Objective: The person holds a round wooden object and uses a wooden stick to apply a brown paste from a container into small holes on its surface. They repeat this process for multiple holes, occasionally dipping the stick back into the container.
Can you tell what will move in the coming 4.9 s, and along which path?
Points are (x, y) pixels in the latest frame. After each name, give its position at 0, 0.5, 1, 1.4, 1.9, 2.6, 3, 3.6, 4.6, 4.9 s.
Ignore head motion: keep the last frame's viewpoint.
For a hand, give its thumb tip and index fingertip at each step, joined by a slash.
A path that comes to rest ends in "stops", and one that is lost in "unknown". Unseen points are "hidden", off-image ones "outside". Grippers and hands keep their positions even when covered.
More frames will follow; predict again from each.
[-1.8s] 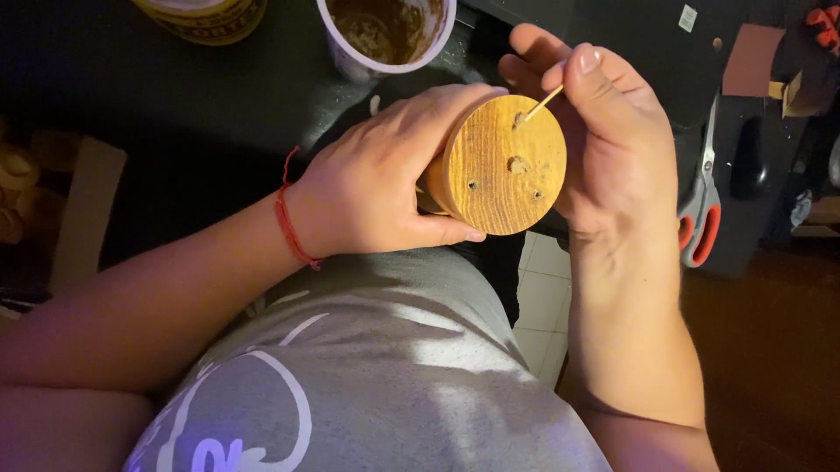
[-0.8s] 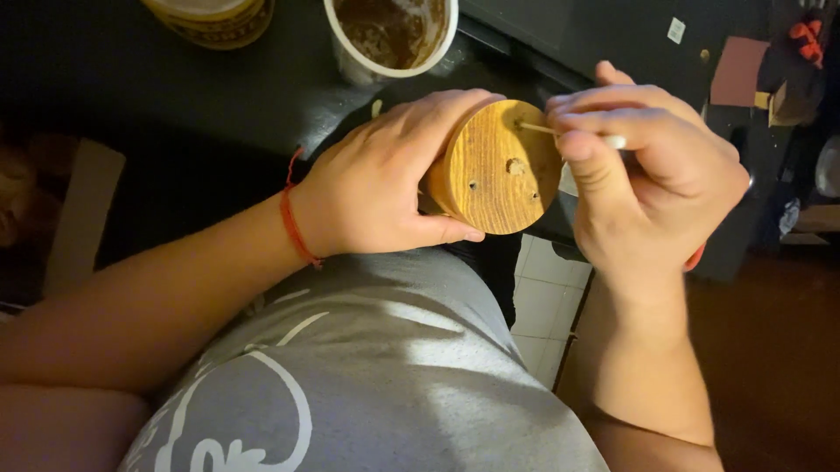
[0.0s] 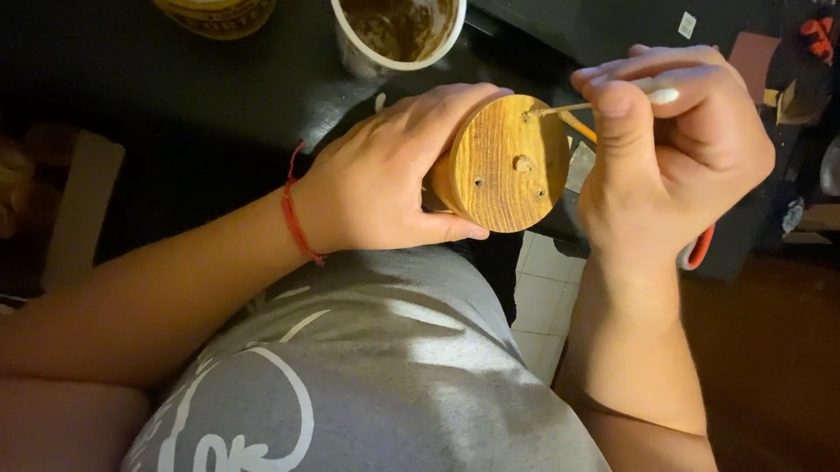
wooden cotton swab stick: (597, 105) (592, 108) (607, 105) (587, 111) (579, 112) (578, 116) (568, 113) (597, 108) (580, 114) (584, 114)
right hand: (610, 68)/(626, 119) (605, 81)/(616, 126) (619, 78)/(627, 124) (594, 88)/(608, 126) (580, 95)/(583, 126) (597, 101)/(591, 118) (579, 97)/(567, 118) (624, 88)/(611, 114) (602, 92)/(592, 120) (605, 94)/(594, 119)

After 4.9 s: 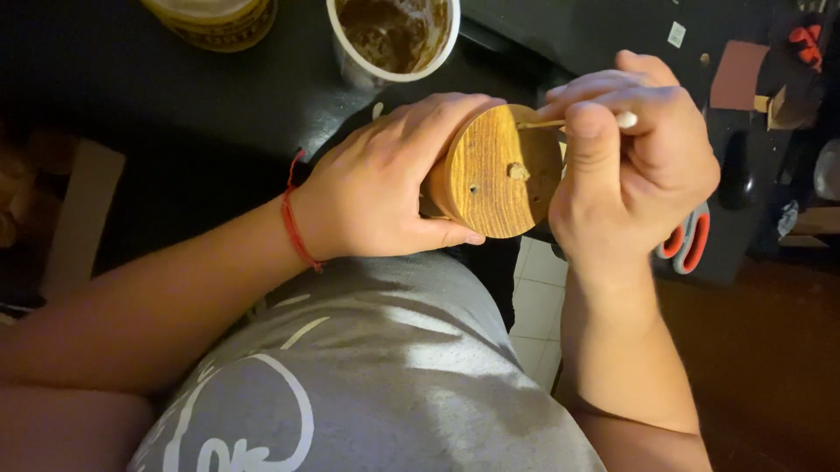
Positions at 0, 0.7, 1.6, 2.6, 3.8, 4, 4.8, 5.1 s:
wooden cotton swab stick: (572, 123) (615, 180) (583, 181) (547, 204) (571, 168) (574, 154) (568, 147) (573, 180)
right hand: (591, 105)/(583, 127) (648, 172)/(640, 182) (611, 163)/(600, 179) (548, 222)/(552, 210) (584, 158)/(586, 218) (590, 147)/(589, 205) (571, 148)/(561, 148) (574, 183)/(576, 183)

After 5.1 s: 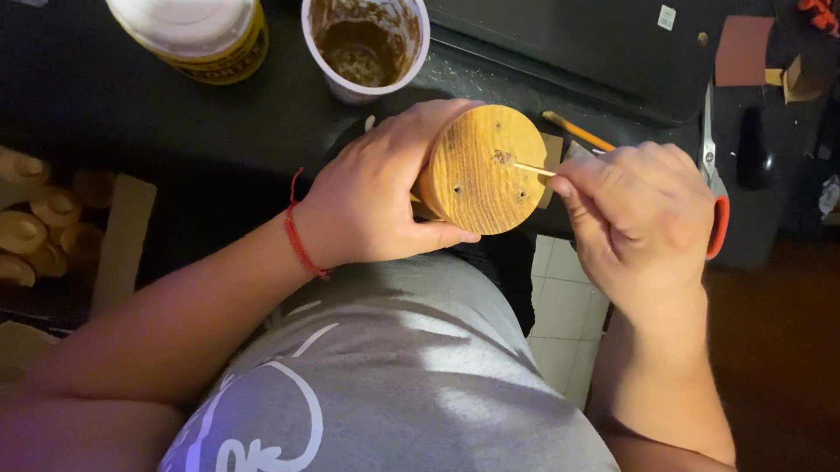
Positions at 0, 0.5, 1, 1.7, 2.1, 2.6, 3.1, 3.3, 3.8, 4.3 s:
wooden cotton swab stick: (556, 174) (541, 209) (564, 194) (537, 195) (541, 188) (532, 207) (554, 210) (554, 213) (561, 222) (567, 226)
right hand: (557, 177)/(560, 177) (544, 213)/(546, 220) (566, 201)/(553, 187) (551, 203)/(535, 189) (565, 199)/(537, 184) (542, 223)/(525, 208) (564, 223)/(552, 207) (556, 225)/(548, 208) (558, 231)/(557, 219) (574, 235)/(568, 227)

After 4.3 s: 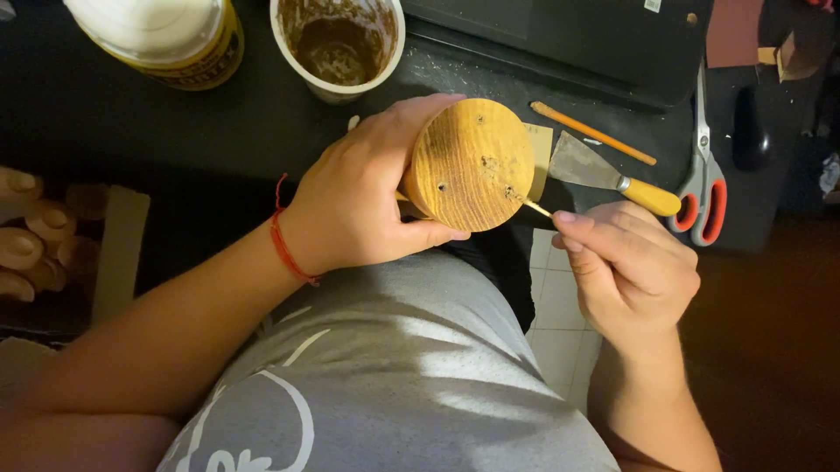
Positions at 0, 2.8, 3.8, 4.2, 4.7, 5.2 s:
round wooden object with holes: (472, 164) (495, 169) (487, 173) stops
wooden cotton swab stick: (559, 219) (610, 201) (577, 180) (579, 188) (562, 191) (590, 194)
right hand: (566, 228)/(560, 219) (616, 203)/(616, 194) (586, 165)/(604, 179) (595, 181)/(604, 183) (573, 188)/(580, 191) (603, 194)/(611, 194)

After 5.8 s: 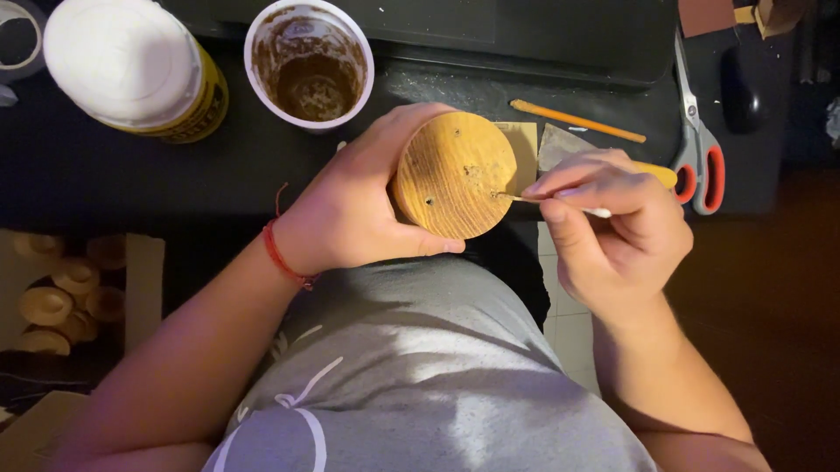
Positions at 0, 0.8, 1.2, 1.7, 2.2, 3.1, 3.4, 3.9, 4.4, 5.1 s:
wooden cotton swab stick: (549, 203) (542, 167) (542, 168) (547, 197) (560, 193) (537, 205) (528, 189) (544, 183) (539, 206) (553, 180)
right hand: (546, 200)/(570, 207) (545, 152)/(566, 160) (539, 152)/(559, 164) (554, 181)/(582, 206) (577, 173)/(606, 207) (520, 201)/(546, 211) (511, 186)/(515, 192) (543, 175)/(536, 182) (532, 200)/(530, 198) (543, 163)/(548, 186)

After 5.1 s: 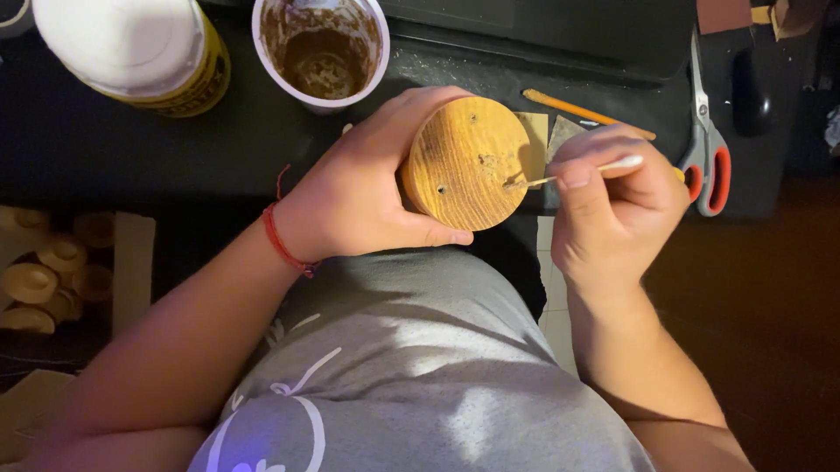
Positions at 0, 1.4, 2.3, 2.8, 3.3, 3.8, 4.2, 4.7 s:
wooden cotton swab stick: (575, 173) (570, 177) (573, 190) (570, 190) (561, 191) (555, 193) (566, 189) (535, 237)
right hand: (566, 155)/(568, 179) (570, 158)/(574, 182) (568, 176)/(566, 187) (558, 174)/(562, 187) (552, 176)/(556, 187) (544, 179)/(552, 188) (557, 176)/(562, 188) (523, 244)/(533, 226)

